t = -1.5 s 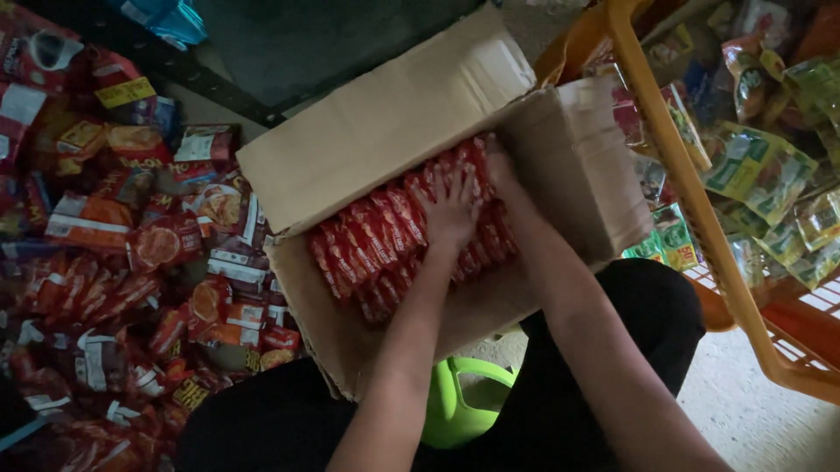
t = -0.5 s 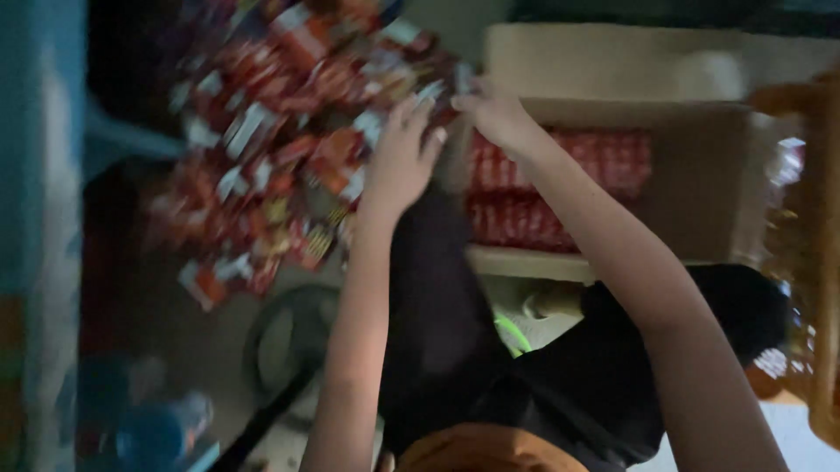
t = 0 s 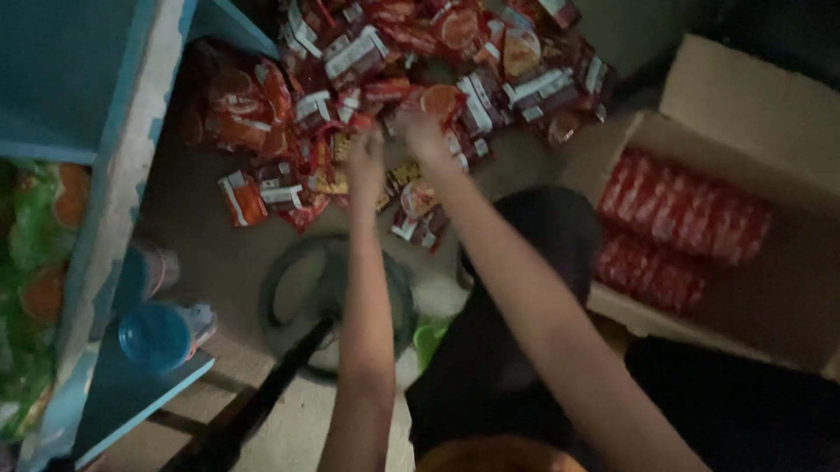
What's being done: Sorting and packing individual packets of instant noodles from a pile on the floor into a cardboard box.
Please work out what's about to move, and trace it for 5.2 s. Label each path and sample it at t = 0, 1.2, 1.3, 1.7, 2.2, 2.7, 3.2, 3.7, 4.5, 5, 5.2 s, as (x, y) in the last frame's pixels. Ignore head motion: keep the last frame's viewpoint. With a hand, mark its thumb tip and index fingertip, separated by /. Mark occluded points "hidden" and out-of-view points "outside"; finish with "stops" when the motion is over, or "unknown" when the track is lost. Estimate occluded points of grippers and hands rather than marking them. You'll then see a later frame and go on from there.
red Pancit Canton noodle packet: (433, 105) (389, 149) (372, 141) (433, 129) (604, 345) (614, 351) (600, 339) (617, 350) (691, 364) (714, 395) (823, 452)
left hand: (379, 134)/(376, 126) (465, 169)/(468, 164) (435, 186)/(439, 180) (408, 197)/(427, 189) (626, 326)/(623, 316) (615, 324)/(616, 325) (601, 311)/(603, 301) (621, 324)/(628, 319) (661, 329)/(667, 327) (744, 387)/(727, 364) (633, 281)/(633, 276)
right hand: (399, 119)/(405, 131) (406, 129)/(427, 136) (413, 116)/(428, 124) (549, 133)/(522, 136) (732, 387)/(699, 361) (759, 404)/(751, 387) (726, 391)/(715, 388) (742, 400)/(725, 398) outside outside outside

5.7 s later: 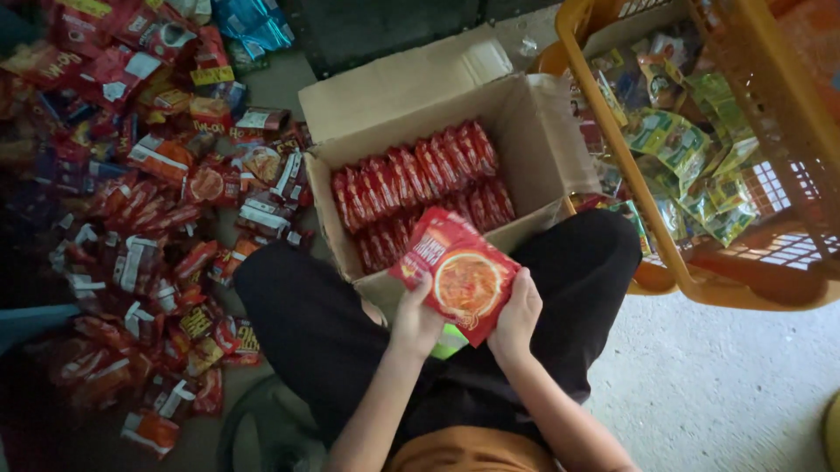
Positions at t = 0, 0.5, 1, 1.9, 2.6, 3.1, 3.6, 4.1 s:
red Pancit Canton noodle packet: (457, 275) (425, 253) (457, 314) (518, 144) (520, 158) (506, 163) (504, 160) (517, 153)
left hand: (425, 278)/(439, 261) (430, 271)/(424, 253) (445, 276)/(435, 241) (491, 208)/(499, 192) (512, 187)/(521, 175) (509, 200)/(512, 189) (490, 197)/(496, 167) (452, 207)/(446, 182)
right hand: (530, 276)/(509, 275) (427, 288)/(440, 239) (459, 338)/(447, 298) (516, 163)/(531, 140) (529, 161)/(533, 150) (521, 172)/(516, 159) (504, 168)/(509, 153) (515, 160)/(525, 146)

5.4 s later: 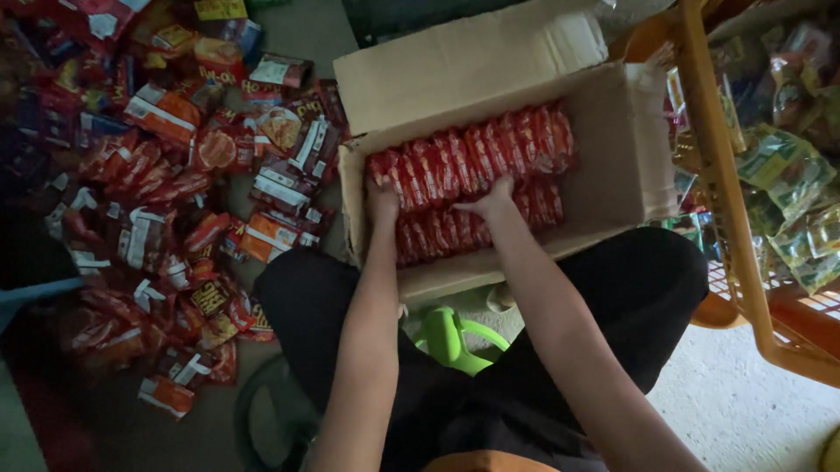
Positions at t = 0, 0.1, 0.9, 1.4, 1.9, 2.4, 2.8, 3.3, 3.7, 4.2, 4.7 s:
red Pancit Canton noodle packet: (269, 237) (269, 237) (269, 237) (269, 237) (269, 237) (269, 237) (251, 316) (95, 412) (326, 403) (504, 363) (522, 372)
left hand: (389, 169)/(369, 175) (391, 170)/(373, 175) (404, 171)/(368, 165) (361, 160)/(323, 129) (129, 417)/(131, 394) (268, 306)/(261, 305) (235, 331)/(248, 339) outside/(61, 419) outside/(232, 426) (442, 411)/(445, 371) (422, 402)/(424, 390)
right hand: (512, 173)/(493, 186) (513, 172)/(493, 185) (499, 168)/(506, 181) (374, 169)/(365, 144) (150, 393)/(146, 381) (319, 281)/(318, 277) (246, 318)/(262, 321) (55, 459)/outside (371, 447)/(343, 452) (575, 352)/(550, 344) (617, 392)/(586, 380)

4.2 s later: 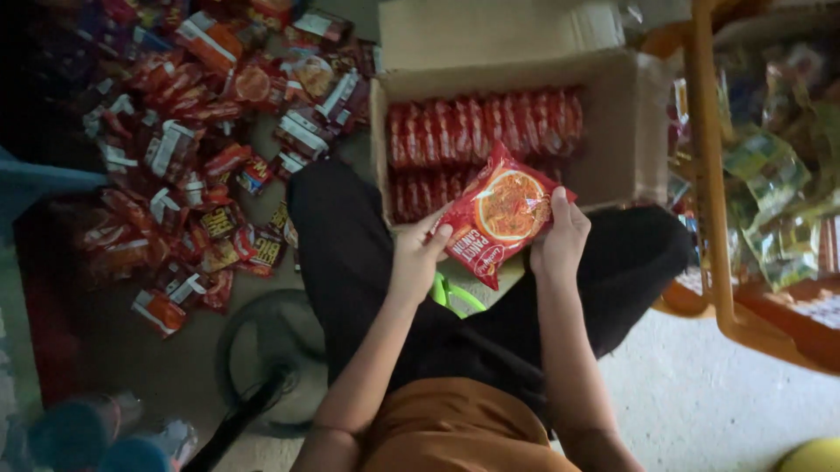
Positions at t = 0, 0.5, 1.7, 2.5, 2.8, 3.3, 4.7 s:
red Pancit Canton noodle packet: (501, 214) (514, 213) (483, 250) (509, 200) (396, 141) (402, 145) (391, 142)
left hand: (448, 226)/(452, 203) (432, 220)/(434, 213) (422, 220)/(421, 240) (420, 215)/(462, 206) (405, 163)/(380, 146) (411, 167)/(382, 166) (406, 171)/(380, 149)
right hand: (562, 192)/(541, 190) (593, 210)/(569, 206) (571, 208)/(553, 220) (572, 196)/(537, 182) (475, 163)/(463, 156) (406, 163)/(408, 152) (428, 159)/(426, 142)

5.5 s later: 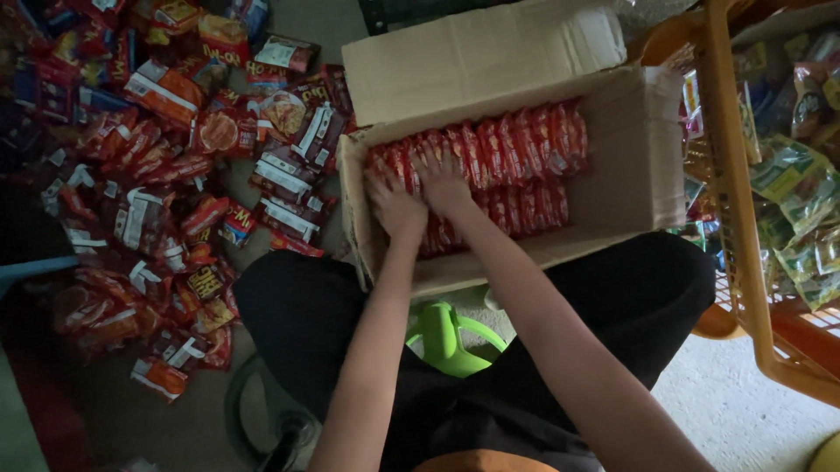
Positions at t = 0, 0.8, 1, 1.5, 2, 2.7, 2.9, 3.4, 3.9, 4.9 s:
dark red noodle packet with white stripe: (181, 350) (181, 350) (181, 350) (181, 350) (181, 350) (181, 350) (181, 350) (181, 350) (181, 350) (234, 331)
left hand: (413, 191)/(382, 158) (435, 187)/(421, 156) (435, 186)/(420, 155) (402, 169)/(376, 154) (424, 192)/(400, 164) (369, 132)/(357, 105) (199, 193)/(184, 161) (258, 311)/(267, 311) (252, 363)/(248, 383) (243, 351)/(232, 349)
right hand: (424, 189)/(413, 149) (438, 179)/(444, 148) (438, 177)/(445, 147) (535, 137)/(568, 114) (497, 149)/(524, 121) (384, 113)/(381, 96) (203, 173)/(185, 168) (272, 285)/(273, 291) (310, 288)/(308, 297) (249, 304)/(258, 316)

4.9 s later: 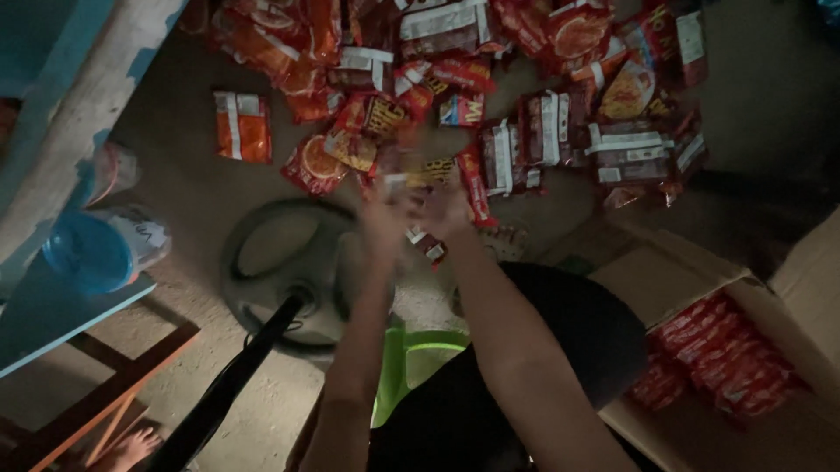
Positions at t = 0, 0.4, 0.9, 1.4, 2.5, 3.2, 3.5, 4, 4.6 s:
dark red noodle packet with white stripe: (398, 164) (482, 141) stops
red Pancit Canton noodle packet: (316, 165) (323, 162) (342, 187) (440, 168) outside outside outside outside outside
left hand: (397, 195)/(383, 177) (358, 165)/(318, 143) (360, 180)/(337, 171) (429, 219)/(418, 194) outside outside outside outside outside
right hand: (446, 168)/(424, 176) (461, 178)/(462, 201) (438, 187)/(435, 186) (419, 213)/(429, 183) outside outside outside outside outside

